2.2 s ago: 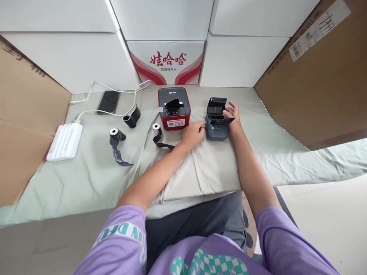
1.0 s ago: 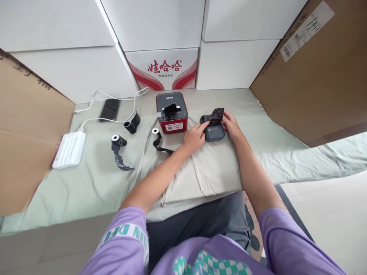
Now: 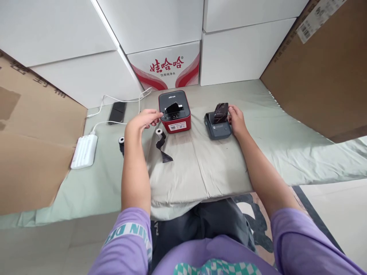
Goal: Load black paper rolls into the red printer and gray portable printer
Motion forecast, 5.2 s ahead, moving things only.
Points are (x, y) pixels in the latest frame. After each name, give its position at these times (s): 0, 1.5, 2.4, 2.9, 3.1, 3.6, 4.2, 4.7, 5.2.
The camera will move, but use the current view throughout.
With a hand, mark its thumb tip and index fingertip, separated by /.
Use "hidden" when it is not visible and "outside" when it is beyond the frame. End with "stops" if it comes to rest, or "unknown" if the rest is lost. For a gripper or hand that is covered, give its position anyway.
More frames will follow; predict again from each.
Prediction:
black paper roll with white core: (122, 144) (122, 144) (122, 144) (125, 123) (146, 85) (169, 105) (171, 104) stops
white roll with black paper tail: (173, 109) (134, 125) (145, 141) stops
left hand: (164, 116)/(158, 119) (136, 127)/(136, 119) (133, 115)/(131, 110) (124, 124)/(119, 121) (144, 94)/(138, 93) (171, 107)/(169, 103) (169, 104)/(168, 103) (178, 109)/(176, 109) (180, 102)/(175, 103)

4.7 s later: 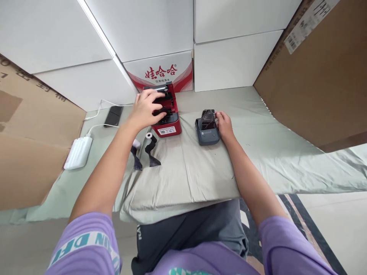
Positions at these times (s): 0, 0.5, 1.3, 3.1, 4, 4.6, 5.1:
left hand: (166, 115)/(165, 114) (169, 108)/(165, 108) (167, 117)/(168, 107) (165, 115)/(167, 106) (160, 113)/(164, 104) (152, 116)/(152, 112) (154, 117)/(154, 120)
right hand: (217, 110)/(213, 115) (217, 110)/(214, 115) (213, 106)/(209, 109) unknown

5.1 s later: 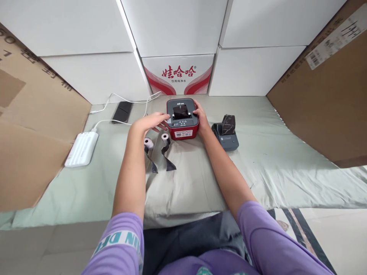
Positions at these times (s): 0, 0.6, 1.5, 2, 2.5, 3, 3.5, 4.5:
left hand: (171, 118)/(170, 121) (168, 118)/(164, 116) (217, 153)/(214, 137) (216, 154)/(215, 142) (213, 154)/(213, 145) (212, 152)/(212, 149) (211, 148)/(213, 145) (213, 152)/(220, 147)
right hand: (193, 112)/(192, 101) (214, 88)/(214, 74) (236, 116)/(233, 115) (236, 115)/(232, 116) (236, 115)/(231, 115) (236, 115)/(230, 115) (236, 115)/(231, 115) (226, 123)/(224, 125)

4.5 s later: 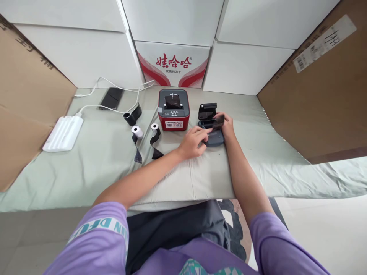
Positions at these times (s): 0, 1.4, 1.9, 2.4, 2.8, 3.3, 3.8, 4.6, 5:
black paper roll with dark core: (132, 115) (132, 115) (132, 115) (132, 115) (132, 115) (132, 117) (158, 86) (219, 116) (212, 122)
black paper roll with white core: (213, 122) (214, 108) (134, 102) (146, 132) stops
left hand: (202, 144)/(209, 139) (201, 137)/(204, 128) stops
right hand: (217, 117)/(215, 119) (213, 113)/(216, 107) (136, 107)/(129, 98) (145, 127)/(141, 123) (135, 126)/(132, 118) (115, 121)/(129, 131) (142, 87)/(152, 73) (218, 118)/(216, 110) (216, 124)/(215, 119)

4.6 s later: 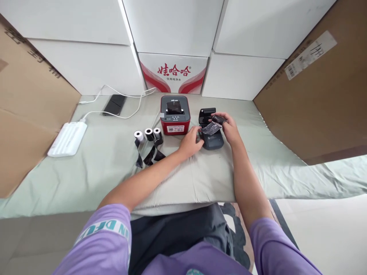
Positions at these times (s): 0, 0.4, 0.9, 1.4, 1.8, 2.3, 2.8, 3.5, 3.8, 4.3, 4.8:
black paper roll with dark core: (218, 120) (211, 126) (210, 127) (211, 131) (212, 129) (211, 130) (212, 130) hidden hidden hidden hidden
right hand: (217, 122)/(215, 115) (215, 128)/(214, 123) (212, 128)/(212, 126) (216, 129)/(212, 124) (214, 126)/(213, 123) (211, 127)/(210, 125) (214, 118)/(214, 114) (212, 124)/(210, 121) (211, 128)/(208, 121) (213, 126)/(211, 120) (207, 147)/(214, 120)

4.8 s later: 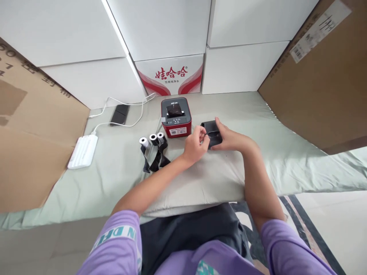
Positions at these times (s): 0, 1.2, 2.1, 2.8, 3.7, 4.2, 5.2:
gray portable printer: (212, 134) (214, 120) (219, 123) stops
black paper roll with white core: (174, 110) (174, 110) (174, 110) (177, 110) (176, 109) hidden (133, 144)
black paper roll with white core: (154, 140) (154, 140) (154, 140) (154, 140) (154, 140) (154, 140) (138, 109)
left hand: (207, 136)/(204, 135) (165, 120)/(159, 125) (166, 120)/(160, 123) (173, 113)/(173, 114) (175, 112)/(178, 109) unknown
right hand: (212, 146)/(216, 117) (211, 124)/(229, 104) unknown

